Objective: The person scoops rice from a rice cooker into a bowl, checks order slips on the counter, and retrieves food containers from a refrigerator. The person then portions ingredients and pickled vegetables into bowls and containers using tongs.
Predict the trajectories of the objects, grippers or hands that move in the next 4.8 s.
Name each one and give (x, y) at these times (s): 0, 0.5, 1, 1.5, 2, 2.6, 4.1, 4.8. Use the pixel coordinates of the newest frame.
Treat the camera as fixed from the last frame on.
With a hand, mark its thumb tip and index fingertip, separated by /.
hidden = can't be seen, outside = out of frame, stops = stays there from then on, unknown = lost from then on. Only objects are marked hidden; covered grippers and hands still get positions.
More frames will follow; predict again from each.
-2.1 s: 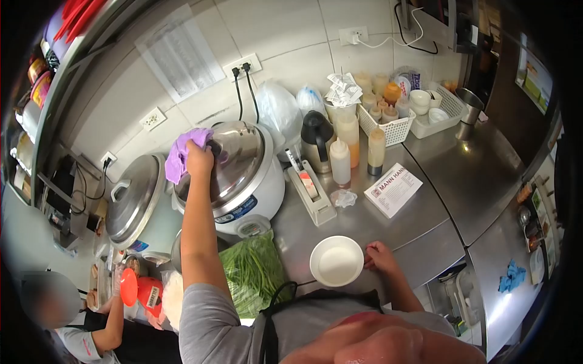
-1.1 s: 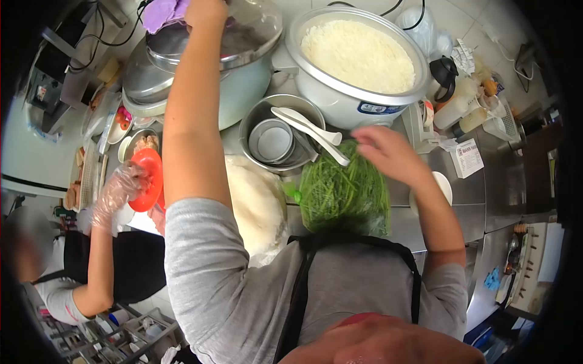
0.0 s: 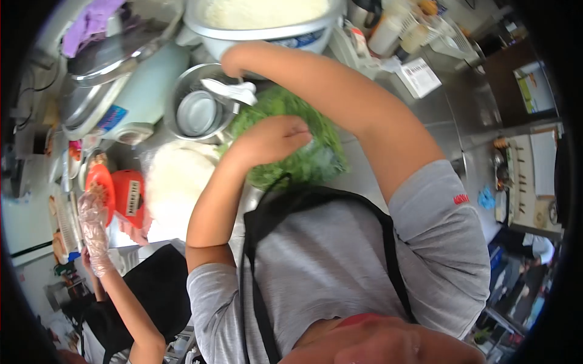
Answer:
white paper bowl: (395, 104) (396, 97) (376, 85) outside outside outside outside outside
white rice paddle: (248, 73) (220, 76) outside outside outside (282, 20) (284, 18) outside
left hand: (309, 137)/(303, 134) (379, 123)/(376, 115) (350, 78)/(351, 64) outside outside outside outside outside
right hand: (241, 83)/(239, 84) (247, 86)/(241, 83) outside outside outside (291, 15)/(277, 15) (307, 9)/(289, 11) outside

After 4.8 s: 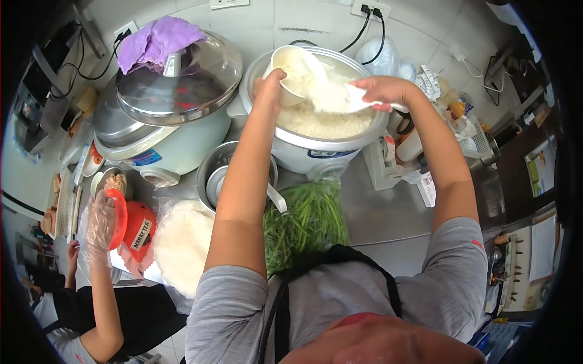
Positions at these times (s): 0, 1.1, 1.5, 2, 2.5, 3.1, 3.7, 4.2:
white paper bowl: (295, 75) (386, 214) (390, 216) (396, 217) (410, 222) (423, 222) (422, 233) (407, 344)
white rice paddle: (351, 98) (388, 229) (381, 219) (387, 214) (400, 213) (413, 214) (418, 290) (413, 345)
left hand: (282, 75)/(274, 77) (377, 212)/(370, 212) (380, 197)/(376, 191) (387, 199)/(380, 198) (394, 216)/(386, 216) (408, 226)/(407, 226) (405, 227)/(406, 231) (409, 327)/(411, 325)
right hand: (369, 102)/(347, 91) (409, 240)/(399, 228) (397, 233)/(393, 225) (397, 226)/(397, 221) (410, 224)/(411, 219) (419, 221)/(422, 223) (414, 237)/(420, 236) (400, 356)/(411, 359)

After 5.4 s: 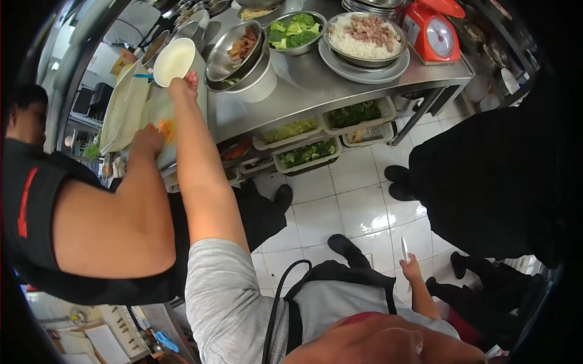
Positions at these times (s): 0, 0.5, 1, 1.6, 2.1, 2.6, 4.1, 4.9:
white paper bowl: (177, 63) (209, 52) hidden hidden hidden hidden hidden hidden
white rice paddle: (405, 250) (399, 237) (341, 341) outside outside stops
left hand: (180, 78)/(184, 71) (196, 92)/(188, 94) (255, 295)/(232, 291) outside unknown
right hand: (402, 262)/(409, 254) (395, 250)/(405, 241) (342, 223)/(335, 212) outside outside outside (217, 363)/outside outside

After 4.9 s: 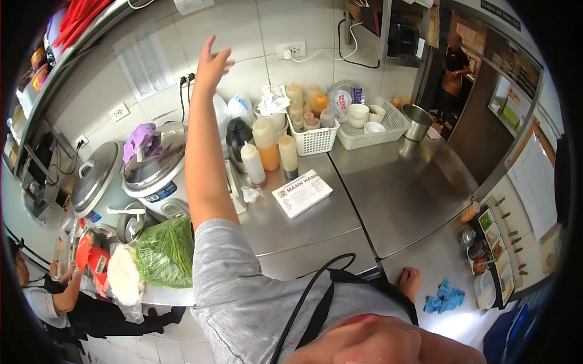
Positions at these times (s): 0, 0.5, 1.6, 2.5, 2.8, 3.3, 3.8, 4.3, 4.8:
white order slip: (193, 5) hidden outside (282, 255) (206, 250) (180, 247) (186, 249) (260, 234) (298, 208)
left hand: (229, 48)/(213, 39) (264, 7)/(240, 0) outside (273, 249)/(278, 246) (206, 246)/(211, 243) (193, 244)/(198, 241) (200, 243)/(207, 241) (271, 229)/(277, 229) (297, 209)/(294, 217)
right hand: (408, 271)/(408, 270) (410, 261)/(409, 260) (410, 261)/(409, 259) (286, 247)/(280, 245) (229, 196)/(235, 195) (229, 203)/(235, 205) (240, 206)/(245, 204) (276, 215)/(277, 215) (298, 195)/(300, 189)

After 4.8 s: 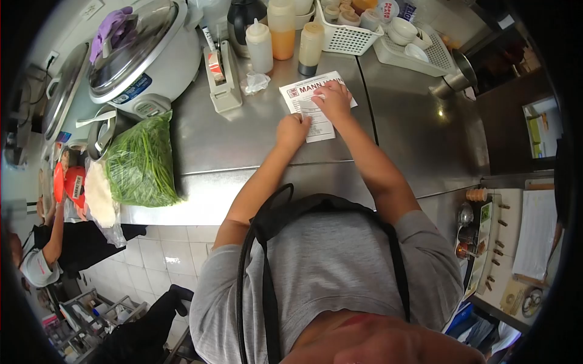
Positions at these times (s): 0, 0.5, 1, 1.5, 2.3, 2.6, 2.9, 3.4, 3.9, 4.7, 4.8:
white order slip: (318, 125) (294, 119) stops
Mann Hann printed paper pad: (314, 95) (315, 98) (316, 100) (300, 96) (291, 94) stops
crumpled clear plastic wrapper: (256, 83) (260, 82) (296, 70) (279, 84) stops
left hand: (309, 118)/(302, 125) (269, 89)/(249, 80) (296, 87)/(291, 81) (241, 98)/(211, 96) (206, 40)/(164, 39) unknown
right hand: (314, 100)/(318, 92) (330, 90)/(341, 83) (325, 98)/(337, 90) (319, 100)/(332, 88) (374, 117)/(384, 107) (379, 133)/(380, 126) stops

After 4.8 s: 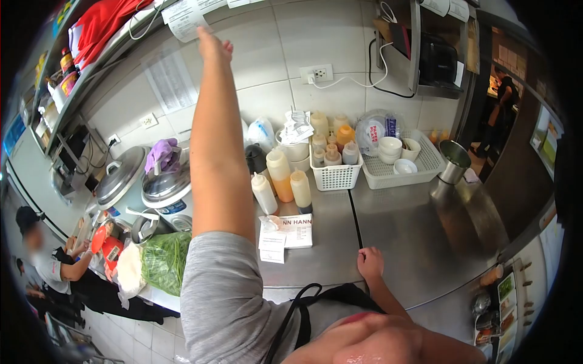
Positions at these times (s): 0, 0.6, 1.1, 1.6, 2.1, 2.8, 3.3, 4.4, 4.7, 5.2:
left hand: (200, 26)/(208, 37) (167, 27)/(174, 33) (398, 237)/(403, 239) (417, 338)/(407, 338) (419, 336)/(412, 337) (414, 334)/(406, 334) (420, 296)/(413, 300) outside outside outside
right hand: (362, 255)/(362, 253) (362, 255)/(362, 253) (365, 254)/(365, 252) (364, 255)/(364, 254) (364, 254)/(365, 253) (365, 255)/(365, 254) (368, 254)/(367, 251) (152, 302)/(157, 306) (122, 313)/(124, 315) (99, 356)/(101, 357)

